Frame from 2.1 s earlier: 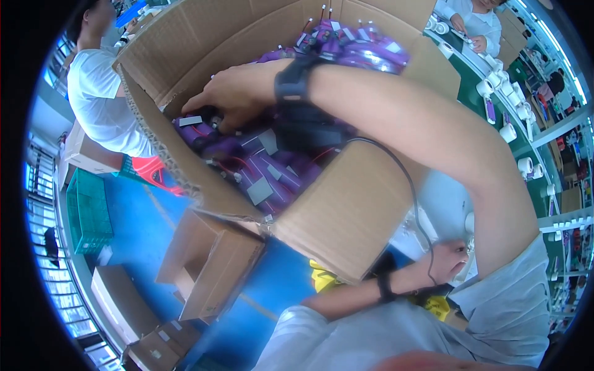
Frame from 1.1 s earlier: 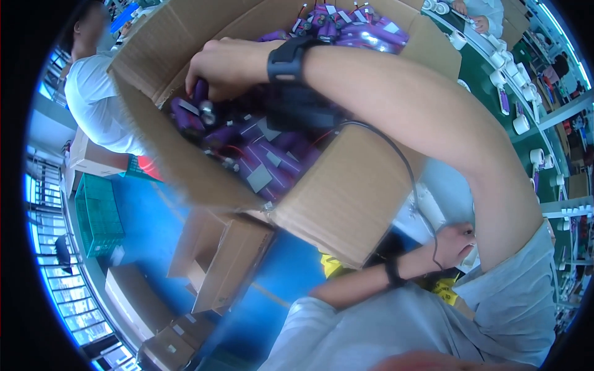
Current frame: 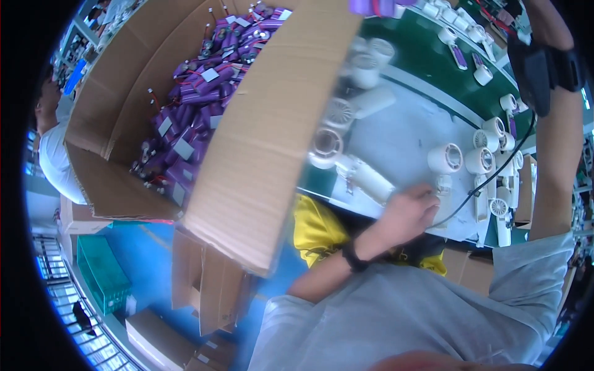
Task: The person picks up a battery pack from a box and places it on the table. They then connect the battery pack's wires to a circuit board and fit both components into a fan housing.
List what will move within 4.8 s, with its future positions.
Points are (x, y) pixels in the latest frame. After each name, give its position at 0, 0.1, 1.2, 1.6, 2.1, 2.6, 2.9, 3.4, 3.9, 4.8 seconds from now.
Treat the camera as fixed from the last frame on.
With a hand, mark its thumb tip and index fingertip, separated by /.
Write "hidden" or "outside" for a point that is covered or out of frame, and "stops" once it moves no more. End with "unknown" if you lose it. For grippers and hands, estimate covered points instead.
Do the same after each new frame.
bunch of purple battery packs: (398, 26) (430, 24) (365, 125) (368, 116) stops
purple two-cell battery pack: hidden hidden hidden (404, 121) (469, 122) (513, 239) (447, 216) (445, 219) stops
small green circuit board: hidden hidden (420, 193) (417, 192) (417, 191) (418, 199) (417, 201) (421, 203) (423, 205) (429, 196)
left hand: (435, 210)/(437, 204) (434, 210)/(437, 204) (425, 201)/(426, 191) (423, 198)/(425, 187) (421, 193)/(422, 186) (422, 212)/(424, 195) (416, 210)/(421, 192) (416, 211)/(423, 194) (418, 213)/(426, 197) (419, 214)/(438, 207)

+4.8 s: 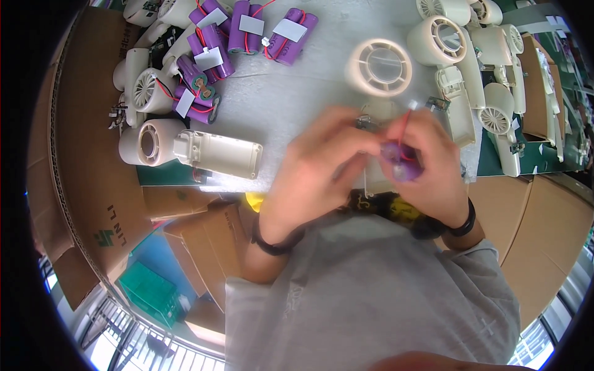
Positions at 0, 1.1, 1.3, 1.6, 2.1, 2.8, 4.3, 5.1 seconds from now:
purple two-cell battery pack: (401, 161) hidden hidden hidden hidden hidden (405, 177) (408, 177)
small green circuit board: (366, 125) (372, 130) (373, 130) (364, 141) (365, 141) (371, 144) (384, 133) (386, 132)
left hand: (357, 155)/(379, 144) (363, 156)/(371, 144) (360, 156)/(371, 144) (363, 163)/(378, 137) (359, 162)/(365, 121) (353, 158)/(377, 127) (355, 148)/(375, 129) (361, 144)/(384, 117)
right hand: (377, 159)/(386, 134) (374, 174)/(389, 152) (381, 160)/(386, 144) (381, 160)/(381, 148) (387, 157)/(381, 146) (383, 158)/(382, 143) (391, 147)/(393, 126) (397, 141)/(397, 128)

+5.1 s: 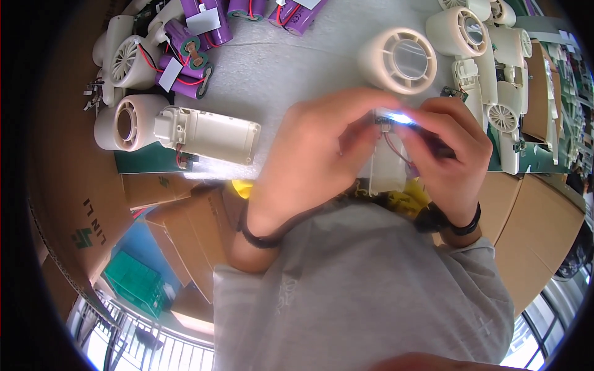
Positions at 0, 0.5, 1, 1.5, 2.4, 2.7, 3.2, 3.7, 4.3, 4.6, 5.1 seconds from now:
purple two-cell battery pack: (415, 167) (418, 162) (425, 154) (423, 154) (415, 155) (410, 154) (409, 156) (409, 156) (409, 156) (420, 170) (433, 194)
white handheld fan housing: (393, 104) (397, 107) (400, 109) (402, 112) (406, 111) (400, 114) (392, 113) (400, 105) (401, 115) (400, 114) (397, 118)
small green circuit board: (394, 118) (398, 113) (397, 117) (395, 116) (384, 122) (380, 121) (371, 120) (380, 110) (386, 119) (387, 118) (389, 129)
left hand: (366, 129)/(395, 102) (365, 129)/(404, 113) (368, 134)/(399, 113) (368, 133)/(397, 114) (365, 139)/(390, 118) (359, 135)/(383, 114) (350, 133)/(375, 112) (350, 127)/(379, 106) (358, 133)/(391, 112) (357, 130)/(391, 110) (365, 136)/(395, 112)
right hand: (404, 129)/(407, 115) (404, 131)/(413, 109) (435, 166)/(444, 159) (431, 172)/(438, 165) (421, 176)/(426, 168) (418, 170)/(428, 165) (522, 132)/(524, 118) (489, 255)/(490, 202) (451, 230)/(464, 195) (411, 182)/(415, 144) (432, 255)/(425, 144)

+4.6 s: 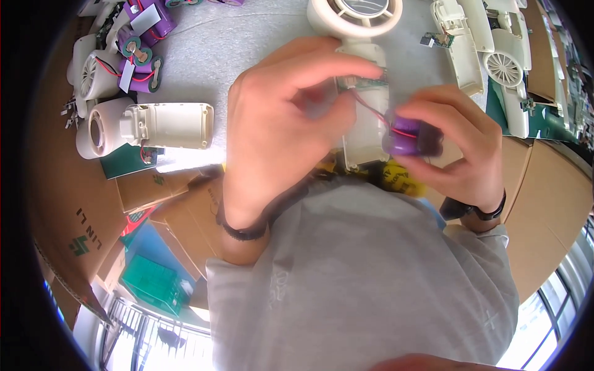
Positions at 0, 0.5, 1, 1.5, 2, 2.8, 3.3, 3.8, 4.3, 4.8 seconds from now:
purple two-cell battery pack: (414, 137) (428, 165) (411, 164) (377, 149) (376, 140) (365, 134) (368, 146) outside hidden hidden
purple two-cell battery pack: outside outside outside outside outside outside outside outside outside (329, 91)
white handheld fan housing: (362, 65) (356, 70) (351, 74) (338, 71) (333, 57) (344, 60) (354, 74) outside hidden hidden
small green circuit board: (364, 81) (368, 92) (376, 98) hidden hidden hidden hidden hidden hidden hidden
left hand: (332, 98)/(366, 70) (343, 104)/(372, 72) (350, 108)/(379, 74) (355, 111)/(378, 75) (353, 115)/(385, 80) (362, 129)/(387, 76) (369, 133)/(387, 85) (362, 92)/(357, 42) (360, 93)/(358, 65) (362, 95)/(341, 45)
right hand: (405, 153)/(402, 106) (434, 239)/(411, 104) (414, 201)/(401, 129) (386, 175)/(382, 113) (386, 178)/(396, 134) (377, 167)/(369, 112) (368, 177)/(374, 104) outside outside (384, 117)/(365, 66)

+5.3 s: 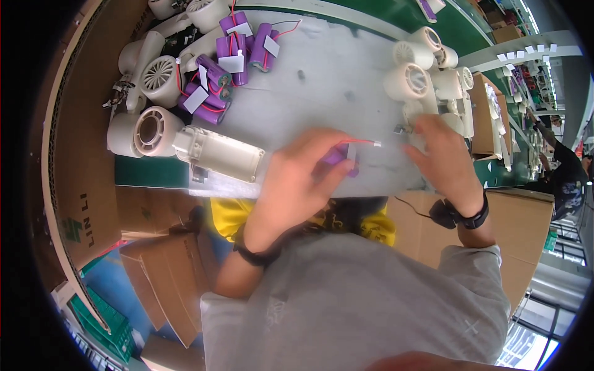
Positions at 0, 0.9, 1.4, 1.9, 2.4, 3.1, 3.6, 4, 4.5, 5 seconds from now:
purple two-cell battery pack: (338, 159) (361, 155) (423, 175) (388, 174) (380, 174) (419, 154) (408, 163) (409, 165) (407, 166) (402, 160)
white handheld fan housing: (417, 109) (374, 132) (368, 133) (364, 133) (364, 135) (368, 135) stops
small green circuit board: (404, 130) (358, 148) (334, 158) (343, 170) (344, 155) (345, 150) (347, 157) (353, 156) (355, 152) (372, 153)
left hand: (349, 163)/(347, 139) (343, 190)/(336, 163) (343, 171)/(348, 138) (343, 178)/(350, 151) (339, 175)/(358, 163) (345, 167)/(359, 151) (347, 169)/(357, 148) (348, 169)/(363, 140) (352, 169)/(359, 136) (350, 169)/(369, 137)
right hand: (416, 143)/(418, 124) (368, 169)/(383, 148) (383, 179)/(398, 168) (358, 165)/(372, 159) (362, 169)/(372, 157) (394, 169)/(399, 162) (374, 167)/(375, 161) (378, 166)/(376, 159) (376, 166)/(378, 162) (371, 160)/(381, 146)

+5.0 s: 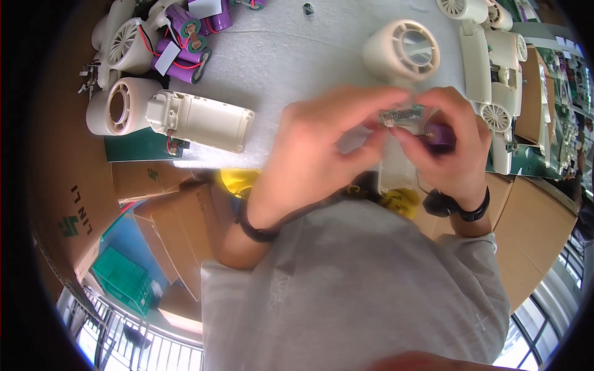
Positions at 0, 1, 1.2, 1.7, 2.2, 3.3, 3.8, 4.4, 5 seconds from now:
purple two-cell battery pack: (440, 137) (436, 133) (436, 132) (453, 134) (445, 141) (438, 132) (432, 131) (424, 134) (421, 132)
white handheld fan housing: (401, 98) (401, 100) (400, 99) (403, 99) (402, 99) (399, 97) (400, 97) (388, 102) (371, 101)
small green circuit board: (402, 115) (404, 108) (404, 106) (409, 113) (403, 111) (405, 114) (406, 116) (390, 120) (376, 114)
left hand: (372, 134)/(400, 97) (371, 126)/(391, 106) (372, 126)/(392, 106) (375, 130)/(404, 98) (375, 120)/(404, 91) (377, 124)/(410, 105) (376, 124)/(408, 106) (363, 129)/(391, 108) (352, 125)/(375, 102)
right hand: (400, 125)/(414, 110) (394, 123)/(402, 93) (396, 122)/(404, 91) (414, 124)/(419, 103) (413, 121)/(414, 102) (444, 132)/(447, 117) (443, 148)/(445, 137) (436, 152)/(443, 145) (464, 136)/(467, 124)

